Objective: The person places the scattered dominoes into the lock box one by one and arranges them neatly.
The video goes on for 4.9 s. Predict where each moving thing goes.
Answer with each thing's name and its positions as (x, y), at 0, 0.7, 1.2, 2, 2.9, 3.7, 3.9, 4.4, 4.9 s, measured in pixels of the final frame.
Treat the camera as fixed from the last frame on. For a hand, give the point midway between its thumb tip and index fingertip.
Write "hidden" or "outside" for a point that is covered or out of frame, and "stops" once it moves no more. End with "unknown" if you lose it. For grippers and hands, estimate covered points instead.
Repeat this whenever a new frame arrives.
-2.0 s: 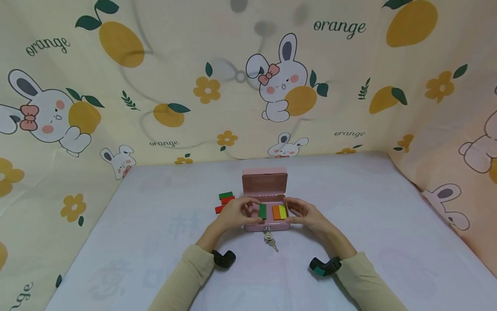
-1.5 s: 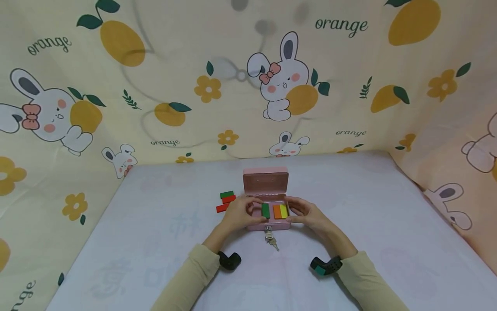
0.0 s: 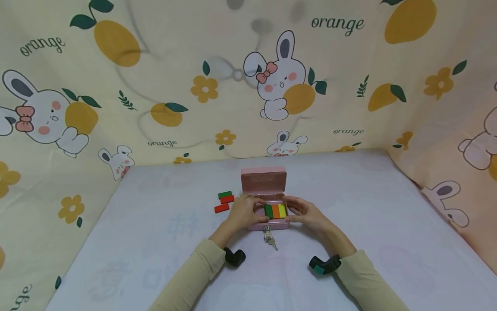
left hand: (273, 211) (272, 212) (273, 213) (272, 211) (254, 205) (234, 202) (231, 203) (224, 207) (224, 210)

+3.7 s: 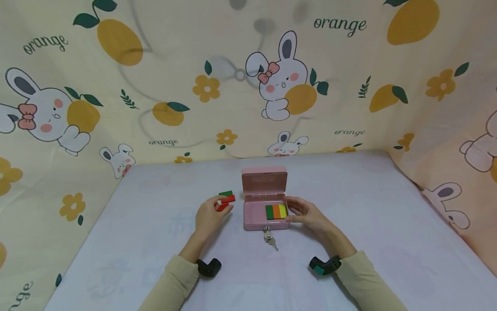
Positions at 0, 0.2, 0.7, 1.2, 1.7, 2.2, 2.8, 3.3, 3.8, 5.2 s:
red domino: (222, 206) (222, 206) (222, 206) (223, 207) (226, 205) (223, 206) (222, 207) (223, 207) (224, 206) (239, 205)
left hand: (234, 202) (232, 202) (225, 206) (224, 210) (231, 205) (227, 208) (225, 208) (226, 208) (228, 206) (243, 206)

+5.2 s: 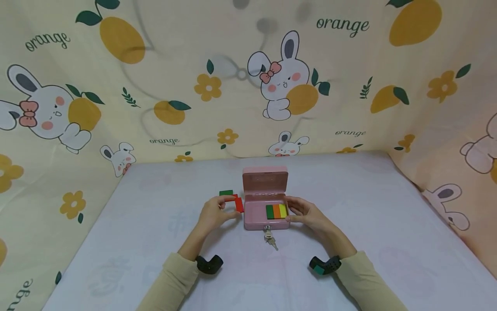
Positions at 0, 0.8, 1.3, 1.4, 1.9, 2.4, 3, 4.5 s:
red domino: (239, 205) (256, 208) (260, 208) (260, 208) (262, 208) stops
left hand: (243, 206) (259, 208) (263, 209) (264, 210) stops

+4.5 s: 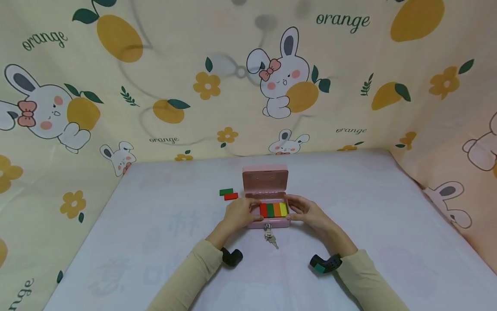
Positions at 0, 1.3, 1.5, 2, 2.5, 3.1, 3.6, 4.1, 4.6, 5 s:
left hand: (267, 211) (267, 210) (265, 208) (259, 202) (248, 197) (239, 198) (233, 200) (235, 199) stops

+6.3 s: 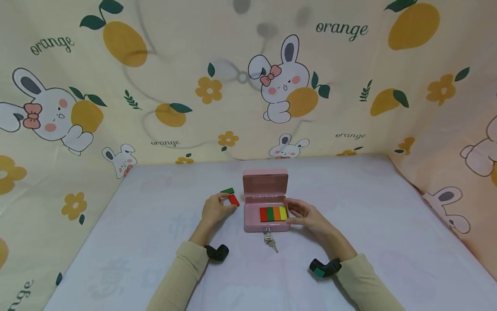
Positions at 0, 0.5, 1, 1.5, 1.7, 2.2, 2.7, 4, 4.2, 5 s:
red domino: (234, 200) (233, 200) (232, 202) (234, 202) (235, 202) (236, 203) (238, 203) (246, 204) (248, 206) (254, 208)
left hand: (237, 200) (237, 201) (237, 201) (239, 202) (239, 202) (240, 203) (242, 203) (251, 205) (252, 205) (258, 208)

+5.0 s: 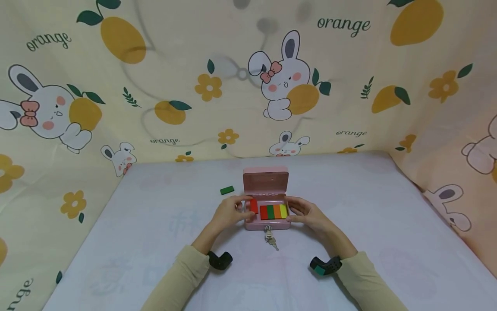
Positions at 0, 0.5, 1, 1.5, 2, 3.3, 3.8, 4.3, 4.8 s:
left hand: (258, 207) (260, 209) (261, 210) (262, 211) (262, 212) (263, 212) (259, 207) (249, 201) (237, 195)

